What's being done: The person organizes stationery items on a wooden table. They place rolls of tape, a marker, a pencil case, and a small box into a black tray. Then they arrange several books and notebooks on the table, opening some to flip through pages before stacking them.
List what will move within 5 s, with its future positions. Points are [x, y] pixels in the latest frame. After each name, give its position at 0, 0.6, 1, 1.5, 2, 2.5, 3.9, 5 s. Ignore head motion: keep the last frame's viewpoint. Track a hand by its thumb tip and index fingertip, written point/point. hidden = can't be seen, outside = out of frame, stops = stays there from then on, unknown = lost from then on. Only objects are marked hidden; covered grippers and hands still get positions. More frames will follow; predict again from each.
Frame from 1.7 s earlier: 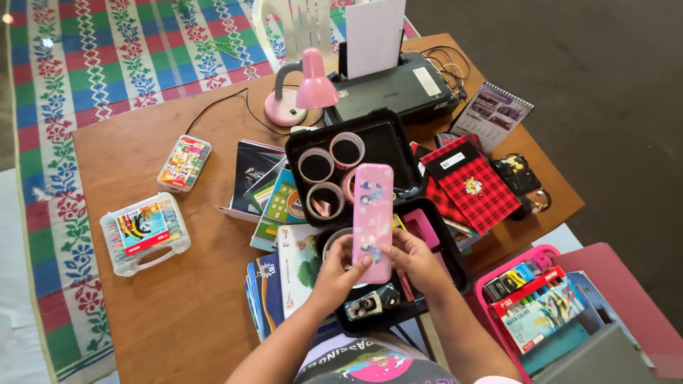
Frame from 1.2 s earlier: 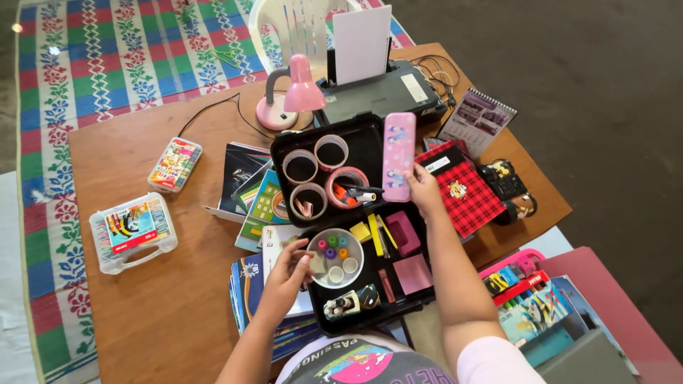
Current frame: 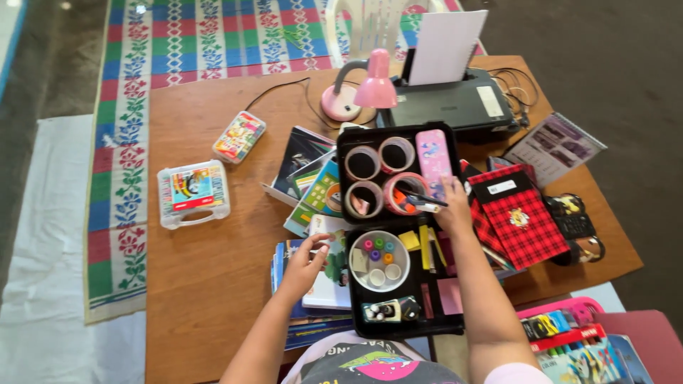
pink pencil case: [433, 160] [425, 145] stops
small oil pastel box: [239, 137] [239, 137] [244, 132] [246, 131] [257, 146] [265, 142] [436, 162] [436, 172]
left hand: [324, 249]/[328, 235] [263, 175]/[263, 167] [249, 152]/[228, 144] [252, 147]/[220, 137] [263, 160]/[240, 158] [260, 161]/[262, 163] [348, 268]/[349, 254] [293, 258]/[294, 248]
right hand: [431, 198]/[441, 176] [454, 231]/[460, 214] [461, 245]/[467, 233] [457, 248]/[460, 237] [447, 242]/[450, 229] [459, 238]/[460, 226] [451, 174]/[457, 158] [471, 242]/[475, 226]

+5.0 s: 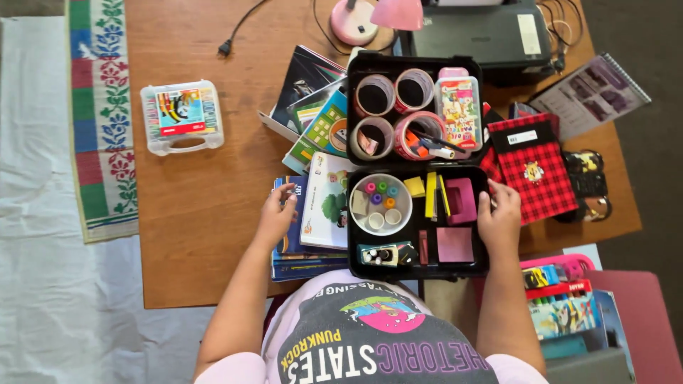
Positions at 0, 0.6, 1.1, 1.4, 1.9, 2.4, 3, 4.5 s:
open black organizer tray: [417, 166] [417, 168] [419, 171] [418, 167] [385, 171] [266, 179] [178, 201] [190, 193]
left hand: [293, 197]/[293, 186] [358, 207]/[343, 194] [354, 222]/[345, 214] [352, 219]/[345, 210] [305, 217]/[304, 208] [185, 244]/[192, 236] [105, 270]/[117, 264] [133, 254]/[133, 248]
right hand: [482, 195]/[489, 179] [485, 172]/[484, 167] [478, 118]/[470, 133] [480, 119]/[470, 134] [452, 129]/[441, 136] [329, 134]/[328, 137] [223, 148]/[225, 157] [241, 177]/[253, 160]

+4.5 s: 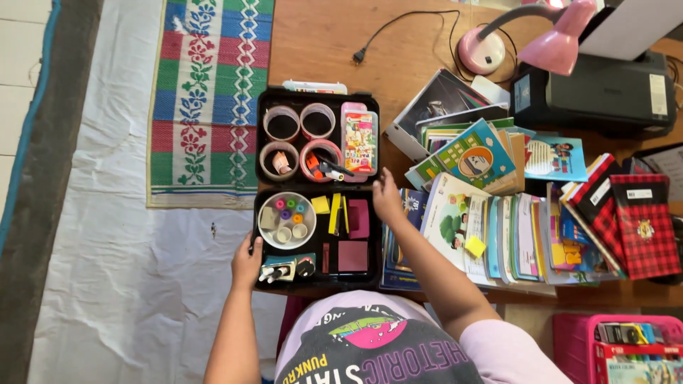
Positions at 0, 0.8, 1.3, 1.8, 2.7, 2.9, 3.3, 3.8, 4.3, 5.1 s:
small yellow sticky note pad: [475, 245] [475, 245] [461, 260] [391, 246] [320, 199] [332, 202] stops
left hand: [261, 236]/[254, 230] [247, 228]/[236, 210] [431, 270]/[432, 257] [394, 248]/[396, 239] [324, 205]/[317, 195] [349, 211]/[344, 201] [441, 247]/[429, 233] [439, 263]/[425, 251] [449, 280]/[431, 265] [469, 194]/[448, 171]
right hand: [375, 183]/[384, 168] [449, 260]/[445, 247] [453, 265]/[465, 247] [443, 287]/[439, 264] [476, 287]/[476, 279] [503, 278]/[502, 268] [541, 278]/[545, 267] [541, 281]/[545, 269] [542, 183]/[556, 163] [527, 176]/[528, 158]

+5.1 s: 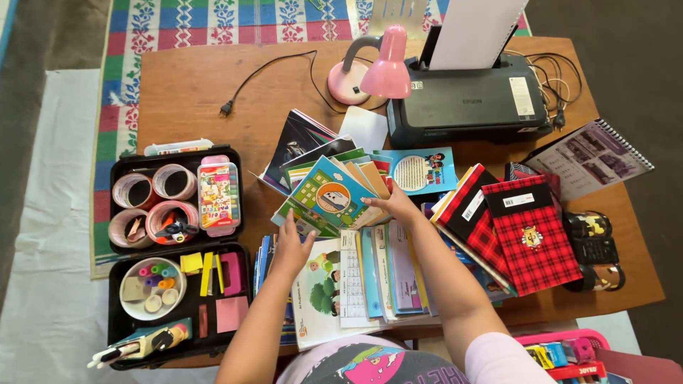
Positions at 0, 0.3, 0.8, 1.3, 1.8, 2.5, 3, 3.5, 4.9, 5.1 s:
bunch of colorful children's books: [333, 196] [331, 196] [332, 203] [333, 202] [333, 203] [355, 272] [348, 312] [351, 308] [315, 297] [315, 297]
stack of notebooks with dark and patterned covers: [299, 146] [299, 146] [299, 146] [299, 146] [299, 146] [299, 146] [299, 146] [299, 146] [271, 211] [300, 268]
left hand: [311, 231]/[290, 210] [310, 218]/[286, 198] [316, 219]/[284, 165] [311, 216]/[292, 172] [311, 217]/[292, 179] [312, 287]/[296, 274] [307, 345]/[293, 320] [289, 367]/[293, 321] [265, 243]/[254, 229] [277, 295]/[272, 277]
right hand: [357, 204]/[372, 183] [352, 207]/[368, 184] [351, 224]/[363, 189] [349, 229]/[366, 186] [353, 227]/[367, 187] [377, 311]/[382, 295] [370, 371]/[360, 349] [371, 343]/[360, 333] [350, 327]/[349, 309] [401, 297]/[393, 283]

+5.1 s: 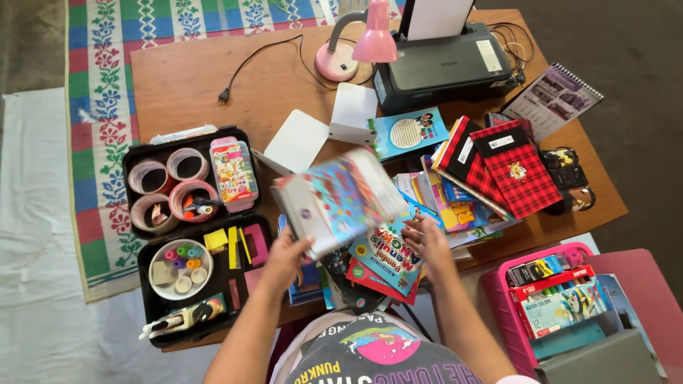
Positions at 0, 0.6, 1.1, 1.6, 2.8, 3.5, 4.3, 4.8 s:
stack of notebooks with dark and patterned covers: [338, 203] [395, 248] [387, 253] stops
white metal bookend with pastel stripes: [292, 145] [292, 145] [292, 145] [293, 149] [338, 174] [352, 214] [347, 215] [347, 206]
blue pencil: hidden hidden hidden [276, 168] [317, 211] [343, 242] [340, 244] [336, 239]
left hand: [316, 236]/[308, 224] [334, 258]/[337, 250] [288, 176]/[279, 180] [286, 170]/[272, 168] [278, 232]/[265, 218] [316, 239]/[310, 234] [316, 250]/[311, 244] [310, 244]/[306, 241]
right hand: [426, 221]/[413, 216] [432, 241]/[442, 226] [338, 231]/[333, 219] [334, 224]/[327, 218] [332, 212]/[334, 203] [352, 246]/[350, 239] [349, 247]/[348, 238] [351, 238]/[351, 231]

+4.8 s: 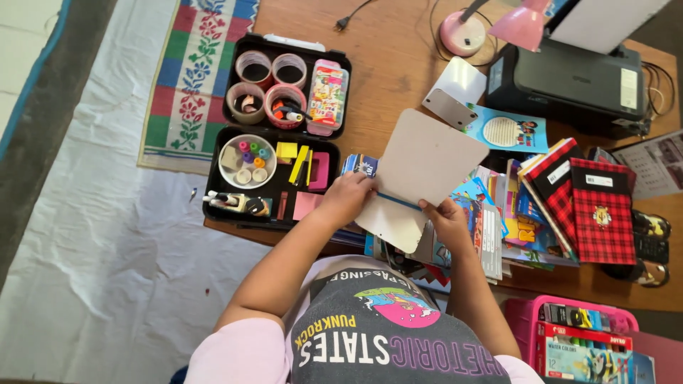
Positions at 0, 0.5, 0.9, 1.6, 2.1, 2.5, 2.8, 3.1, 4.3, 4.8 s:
white metal bookend with pastel stripes: [418, 176] [427, 155] [428, 157] [417, 178] [322, 246] [371, 177] [392, 116] [378, 122] [385, 116] [379, 109]
blue pencil: [398, 201] [269, 175] [250, 141] [270, 111] stops
left hand: [375, 193]/[373, 188] [243, 176]/[243, 172] [233, 146]/[233, 142] [317, 127]/[307, 114] [328, 208]/[335, 193] [307, 210]/[311, 182] [321, 207]/[324, 191] [326, 209]/[329, 195] [338, 199]/[344, 190] [338, 196]/[344, 187]
right hand: [420, 203]/[422, 197] [428, 195]/[429, 187] [422, 191]/[424, 182] [427, 200]/[428, 199] [374, 221]/[364, 215] [404, 169]/[394, 163] [414, 117]/[413, 122] [400, 114]/[398, 115] [397, 150]/[378, 135] [382, 144]/[371, 127]

